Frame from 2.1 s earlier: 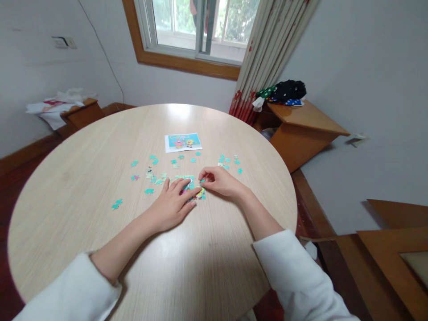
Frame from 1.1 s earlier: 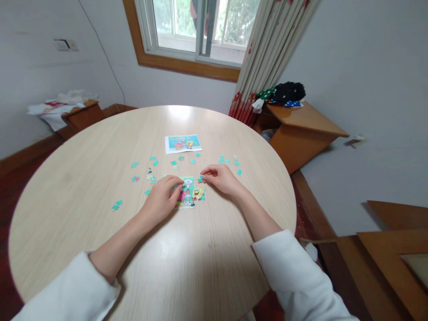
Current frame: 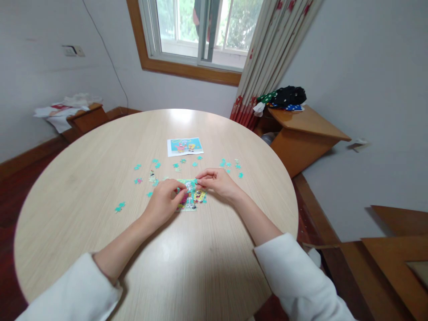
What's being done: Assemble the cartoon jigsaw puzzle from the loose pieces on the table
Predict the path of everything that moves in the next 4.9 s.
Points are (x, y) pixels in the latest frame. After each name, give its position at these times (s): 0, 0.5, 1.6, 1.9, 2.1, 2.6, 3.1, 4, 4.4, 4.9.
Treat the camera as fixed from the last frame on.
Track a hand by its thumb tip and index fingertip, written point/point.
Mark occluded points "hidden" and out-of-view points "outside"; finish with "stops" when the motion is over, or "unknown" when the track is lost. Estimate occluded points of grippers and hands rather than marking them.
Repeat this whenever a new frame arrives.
teal jigsaw piece: (195, 183) (209, 179) (204, 183) (204, 183) (204, 183) (204, 182) (194, 190) (192, 193) (190, 190) (180, 183)
left hand: (185, 189)/(186, 193) (179, 185)/(175, 195) (180, 186)/(179, 191) (179, 185)/(179, 191) (178, 183)/(177, 190) (176, 181)/(177, 191) (190, 194)/(195, 188) (191, 194)/(192, 191) (189, 191)/(187, 188) (184, 183)/(178, 180)
right hand: (196, 182)/(197, 179) (209, 175)/(204, 176) (204, 180)/(205, 179) (205, 181)/(205, 179) (205, 181)/(204, 178) (204, 180)/(201, 179) (194, 189)/(196, 184) (193, 193)/(193, 184) (194, 187)/(196, 180) (198, 180)/(199, 175)

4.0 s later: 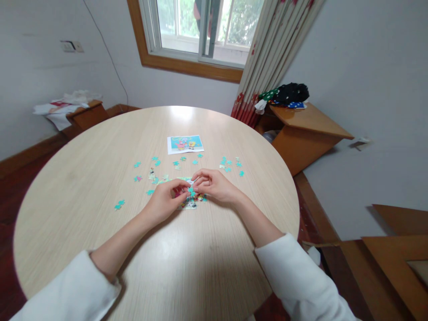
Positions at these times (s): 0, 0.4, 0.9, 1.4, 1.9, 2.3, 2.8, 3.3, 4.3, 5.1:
teal jigsaw piece: (191, 191) (190, 188) (180, 181) (182, 182) (184, 182) (179, 175) (159, 163) (156, 162) (157, 161) (129, 153)
left hand: (191, 193)/(192, 190) (189, 189)/(186, 187) (183, 181)/(178, 178) (186, 183)/(179, 182) (187, 185)/(179, 187) (182, 179)/(175, 182) (164, 168)/(157, 171) (161, 168)/(154, 171) (161, 168)/(155, 171) (134, 157)/(118, 154)
right hand: (193, 192)/(193, 182) (194, 185)/(195, 178) (198, 179)/(199, 173) (199, 179)/(199, 172) (199, 178)/(199, 172) (199, 178)/(199, 173) (199, 178)/(199, 173) (199, 178)/(199, 174) (250, 153)/(248, 150) (206, 165)/(198, 165)

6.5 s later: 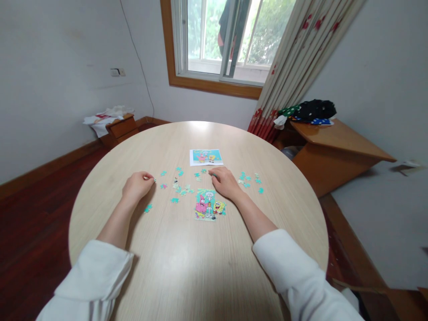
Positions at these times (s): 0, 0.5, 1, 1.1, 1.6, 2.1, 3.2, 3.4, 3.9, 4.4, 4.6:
pale jigsaw piece with black mark: (176, 181) (176, 181) (175, 181) (175, 181) (176, 180) (174, 181) (173, 169) (173, 169) (177, 171) (182, 175) (183, 176)
left hand: (152, 181)/(153, 181) (170, 175)/(170, 173) (174, 181)/(176, 178) (174, 181)/(175, 179) (176, 180)/(174, 180) (174, 181)/(174, 181) (174, 165)/(171, 160) (175, 166)/(170, 157) (181, 168)/(178, 166) (185, 174)/(183, 166) (185, 175)/(182, 165)

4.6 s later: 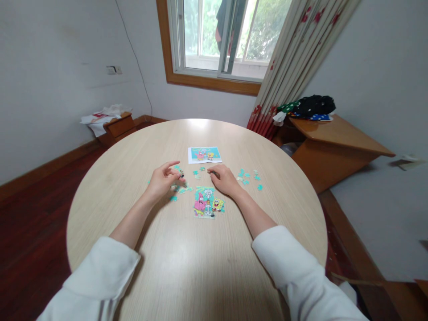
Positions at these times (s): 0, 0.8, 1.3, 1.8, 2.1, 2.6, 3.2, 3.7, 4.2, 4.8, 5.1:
pale jigsaw piece with black mark: (181, 174) (182, 175) (183, 176) (186, 179) (191, 183) (196, 190) (220, 188) (218, 208) (217, 211) stops
left hand: (183, 173)/(181, 163) (184, 172)/(182, 163) (187, 173)/(184, 171) (188, 177)/(187, 174) (193, 182)/(192, 176) (197, 188)/(197, 179) (204, 213)/(210, 209) stops
right hand: (212, 174)/(206, 172) (212, 174)/(206, 172) (212, 175)/(206, 173) (215, 171)/(208, 170) (205, 178)/(202, 172) (195, 192)/(192, 191) (219, 191)/(220, 189) (219, 211)/(218, 209) (216, 215)/(217, 214) stops

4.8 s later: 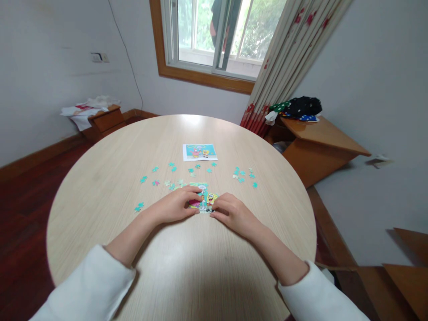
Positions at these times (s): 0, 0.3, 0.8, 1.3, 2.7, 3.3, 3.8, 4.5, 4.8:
teal jigsaw piece: (144, 179) (144, 179) (144, 179) (144, 179) (144, 179) (144, 179) (144, 179) (144, 178) (150, 171)
left hand: (199, 210)/(206, 205) (199, 210)/(205, 205) (199, 210)/(205, 205) (200, 198)/(201, 200) (126, 162)/(123, 160) (130, 163)/(123, 150) (147, 176)/(138, 176) (145, 181)/(143, 179) (151, 173)/(151, 169)
right hand: (210, 214)/(212, 214) (210, 214)/(212, 214) (211, 213)/(212, 214) (241, 180)/(245, 195) (254, 176)/(260, 188) stops

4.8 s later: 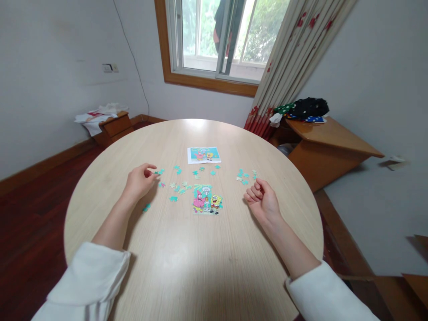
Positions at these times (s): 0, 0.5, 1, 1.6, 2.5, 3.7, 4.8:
teal jigsaw piece: (157, 173) (156, 164) (156, 163) (156, 165) (158, 167) (160, 165) (211, 194)
left hand: (158, 176)/(158, 172) (160, 166)/(156, 161) (161, 166)/(155, 157) (162, 167)/(154, 163) (164, 168)/(156, 165) (165, 166)/(156, 164) (215, 196)/(206, 195)
right hand: (255, 177)/(260, 189) (255, 178)/(260, 190) (254, 178)/(260, 190) (255, 178)/(260, 190) (254, 178)/(260, 190) (255, 178)/(260, 189) (212, 197)/(212, 199)

